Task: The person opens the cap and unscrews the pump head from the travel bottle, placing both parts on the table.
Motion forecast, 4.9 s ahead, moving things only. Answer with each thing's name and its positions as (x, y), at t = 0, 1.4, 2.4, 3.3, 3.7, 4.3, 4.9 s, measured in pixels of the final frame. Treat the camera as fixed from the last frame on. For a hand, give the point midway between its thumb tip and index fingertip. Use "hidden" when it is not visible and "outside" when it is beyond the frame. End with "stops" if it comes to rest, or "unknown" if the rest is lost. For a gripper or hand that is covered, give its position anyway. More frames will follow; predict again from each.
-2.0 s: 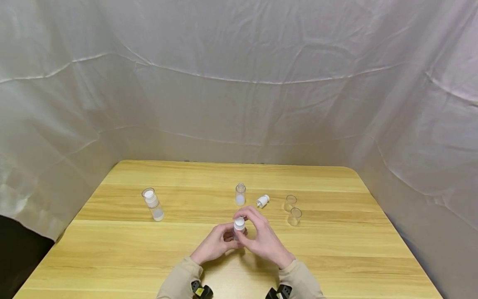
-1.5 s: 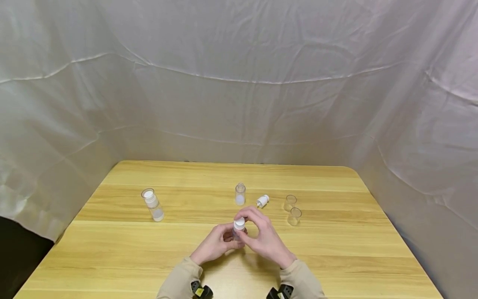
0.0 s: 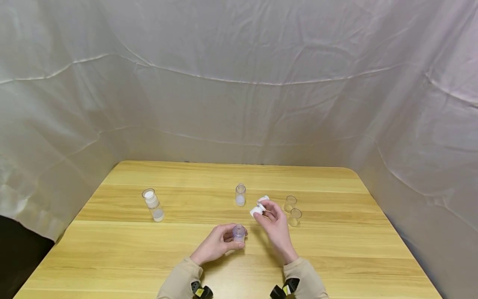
white pump head: (258, 210) (267, 212) stops
clear travel bottle body: (239, 234) (239, 234) (238, 234) (238, 233) (240, 228) (240, 212) (241, 208)
left hand: (247, 237) (247, 238) (247, 238) (247, 237) (248, 231) (246, 215) (245, 208)
right hand: (259, 209) (265, 210) (267, 212) (265, 215) (265, 217) (267, 221) (266, 222)

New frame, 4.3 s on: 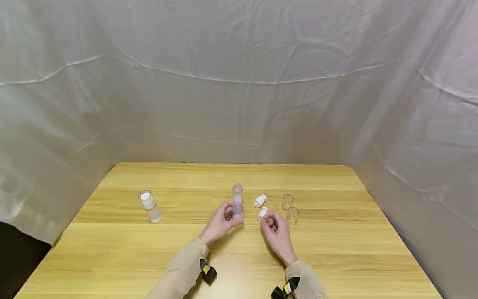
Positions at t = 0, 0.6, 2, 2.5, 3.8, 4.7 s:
left hand: (243, 214) (242, 208) (236, 207) (223, 202) (161, 187) (152, 201)

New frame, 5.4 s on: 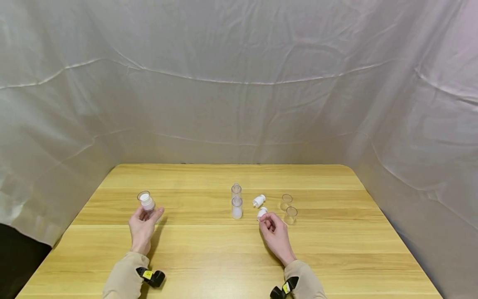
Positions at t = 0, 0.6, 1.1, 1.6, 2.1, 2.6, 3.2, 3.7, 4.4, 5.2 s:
clear travel bottle with white pump: (150, 209) (153, 211) (172, 211) (201, 219) (223, 227) (235, 232) stops
clear plastic cap: (145, 199) (148, 199) (168, 199) (199, 208) (222, 217) (236, 222) (236, 224) stops
left hand: (160, 206) (163, 206) (181, 208) (211, 219) (233, 229) (243, 236) (244, 238) stops
right hand: (261, 223) (261, 222) (262, 223) (261, 222) (262, 221) (262, 219) (259, 218) (249, 219) (236, 229) (236, 231)

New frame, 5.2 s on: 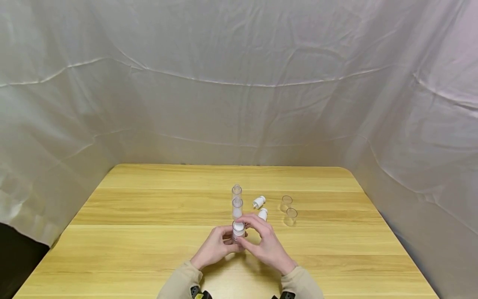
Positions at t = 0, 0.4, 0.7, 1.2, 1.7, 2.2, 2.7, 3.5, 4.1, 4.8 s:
clear plastic cap: (238, 227) (238, 227) (239, 226) (241, 223) (244, 220) (250, 217) (270, 206) (294, 210) (298, 222) (297, 228)
right hand: (237, 231) (237, 231) (238, 229) (239, 227) (242, 225) (248, 220) (267, 209) (289, 211) (296, 223) (295, 228)

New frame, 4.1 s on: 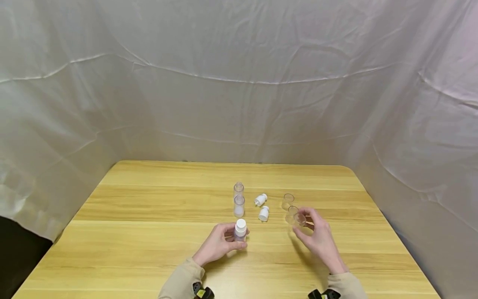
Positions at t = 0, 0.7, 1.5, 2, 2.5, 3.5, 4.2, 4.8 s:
right hand: (297, 221) (296, 227) (296, 229) (296, 228) (287, 214) (236, 228) stops

